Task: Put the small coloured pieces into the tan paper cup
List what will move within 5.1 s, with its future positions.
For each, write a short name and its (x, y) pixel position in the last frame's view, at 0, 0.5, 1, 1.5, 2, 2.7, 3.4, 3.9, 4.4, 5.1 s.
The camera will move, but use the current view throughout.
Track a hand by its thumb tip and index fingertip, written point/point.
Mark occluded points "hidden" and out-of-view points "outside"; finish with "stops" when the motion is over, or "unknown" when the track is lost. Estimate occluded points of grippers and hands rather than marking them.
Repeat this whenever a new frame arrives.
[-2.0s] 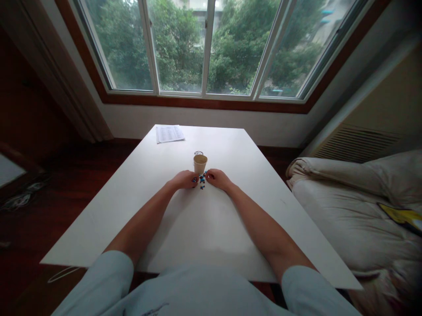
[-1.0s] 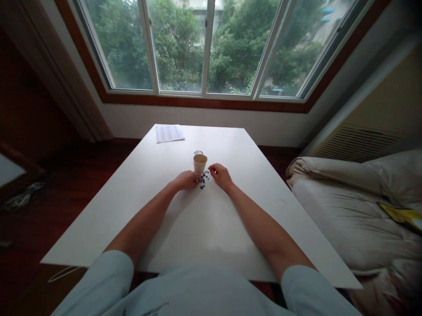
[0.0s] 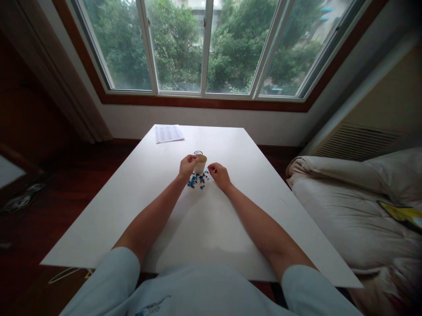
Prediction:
small dark piece: (208, 168) (208, 167) (208, 160) (203, 156) hidden hidden hidden hidden hidden hidden
small dark piece: hidden hidden hidden hidden hidden hidden hidden (200, 183) (201, 176) (207, 166)
left hand: (199, 159)/(198, 160) (197, 159)/(196, 160) (194, 161)/(194, 161) (200, 172)/(198, 174) (198, 183)/(203, 183) (198, 184)/(200, 183) (195, 173)/(195, 173) (191, 163)/(191, 163) (195, 162)/(195, 162) (184, 164)/(185, 163)
right hand: (211, 170)/(208, 169) (211, 169)/(208, 169) (210, 161)/(210, 159) (209, 158)/(207, 155) (210, 162)/(209, 162) (205, 186)/(203, 186) (203, 186)/(201, 185) (204, 187)/(201, 187) (202, 178)/(201, 178) (209, 164)/(210, 163)

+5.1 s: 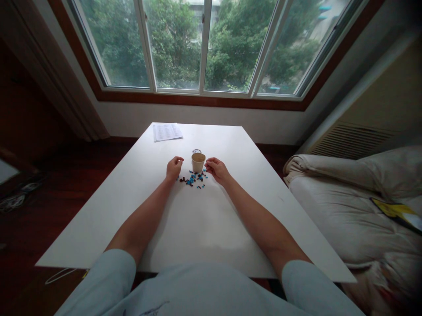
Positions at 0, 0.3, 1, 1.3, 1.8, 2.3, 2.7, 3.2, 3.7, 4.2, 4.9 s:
left hand: (182, 162)/(184, 161) (183, 163)/(185, 163) (187, 170)/(190, 171) (190, 171)/(193, 172) (192, 179)/(195, 175) (195, 184)/(199, 176) (201, 188)/(204, 178) (193, 184)/(196, 174) (191, 185)/(192, 176) (193, 184)/(194, 175) (184, 176)/(189, 172)
right hand: (207, 163)/(208, 162) (207, 158)/(207, 156) (208, 171)/(205, 170) (207, 174)/(201, 173) (205, 176)/(200, 175) (206, 175)/(202, 174) (210, 172)/(206, 171) (203, 181)/(200, 174) (203, 180)/(201, 172) (207, 175)/(205, 174) (211, 177)/(205, 176)

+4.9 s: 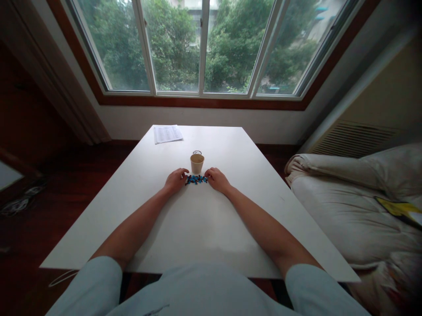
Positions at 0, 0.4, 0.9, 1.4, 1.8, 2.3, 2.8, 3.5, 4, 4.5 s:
small coloured piece: hidden hidden hidden (205, 177) (205, 174) (202, 159) hidden hidden hidden hidden
left hand: (185, 177)/(190, 173) (185, 177)/(189, 176) (185, 177)/(189, 176) (185, 178)/(188, 176) (186, 178)/(188, 177) (185, 178)/(188, 177) (185, 178)/(187, 176) (190, 162)/(192, 160) (189, 161)/(190, 157) (189, 173)/(188, 173)
right hand: (211, 178)/(206, 177) (212, 178)/(207, 178) (210, 180)/(206, 178) (208, 180)/(205, 178) (208, 177)/(206, 175) (204, 161)/(203, 159) (211, 156)/(210, 153) (208, 164)/(207, 163) (207, 166)/(205, 166) (204, 176)/(203, 172)

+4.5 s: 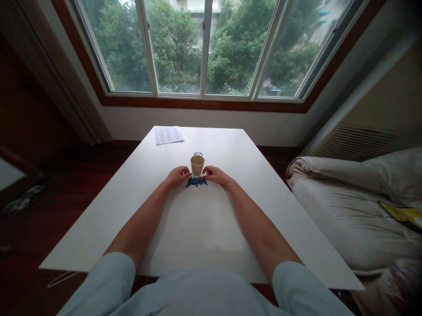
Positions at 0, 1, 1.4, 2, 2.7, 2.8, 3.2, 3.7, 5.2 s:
left hand: (190, 174)/(188, 175) (186, 183)/(184, 183) (188, 182)/(184, 183) (187, 183)/(186, 183) (185, 183)/(187, 181) (185, 182)/(187, 182) (185, 181)/(187, 181) (186, 181)/(187, 181) (193, 160)/(191, 161)
right hand: (205, 178)/(204, 174) (209, 182)/(212, 181) (208, 181)/(212, 180) (207, 180)/(211, 179) (206, 185)/(206, 184) (207, 184)/(206, 183) (208, 178)/(208, 178) (202, 159)/(203, 162) (210, 166)/(209, 167)

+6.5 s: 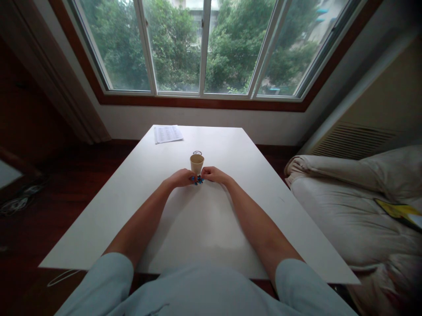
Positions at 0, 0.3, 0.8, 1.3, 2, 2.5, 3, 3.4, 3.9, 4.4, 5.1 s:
left hand: (194, 182)/(196, 183) (193, 183)/(197, 183) (194, 183)/(197, 183) (197, 170)/(197, 169) (194, 160)/(192, 161) (190, 160)/(190, 160) (188, 172)/(190, 173) (188, 176)/(191, 177) (184, 175)/(188, 176) (186, 177)/(188, 177) (185, 172)/(186, 172)
right hand: (202, 178)/(204, 177) (202, 177)/(204, 177) (202, 176)/(204, 176) (202, 175)/(204, 176) (202, 175)/(203, 175) (201, 177)/(202, 177) (197, 185)/(196, 184) (198, 185)/(195, 183) (197, 183)/(196, 182) (197, 164)/(198, 164) (211, 157)/(209, 157)

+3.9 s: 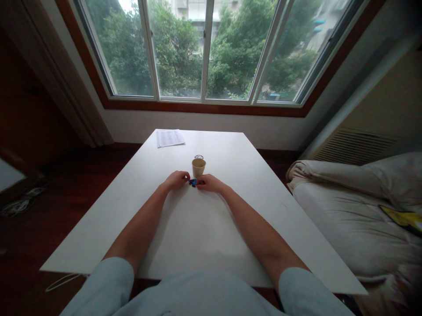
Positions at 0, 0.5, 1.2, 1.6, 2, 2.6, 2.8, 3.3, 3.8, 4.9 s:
small coloured piece: hidden hidden hidden hidden hidden hidden hidden hidden (204, 178) (209, 170)
left hand: (186, 179)/(190, 180) (188, 181)/(190, 182) (188, 176)/(188, 177) (191, 165)/(191, 165) (194, 167)/(194, 167) (195, 167)/(196, 167) (193, 168)/(195, 166) (191, 175)/(192, 176) (192, 179)/(197, 178) (193, 180)/(195, 180)
right hand: (199, 187)/(198, 187) (200, 168)/(200, 169) (213, 162)/(211, 162) (212, 168)/(211, 169) (210, 170)/(209, 171) (209, 171)/(209, 172) (209, 171)/(208, 172) (207, 182)/(204, 180) (206, 178)/(204, 178) (217, 165)/(214, 163)

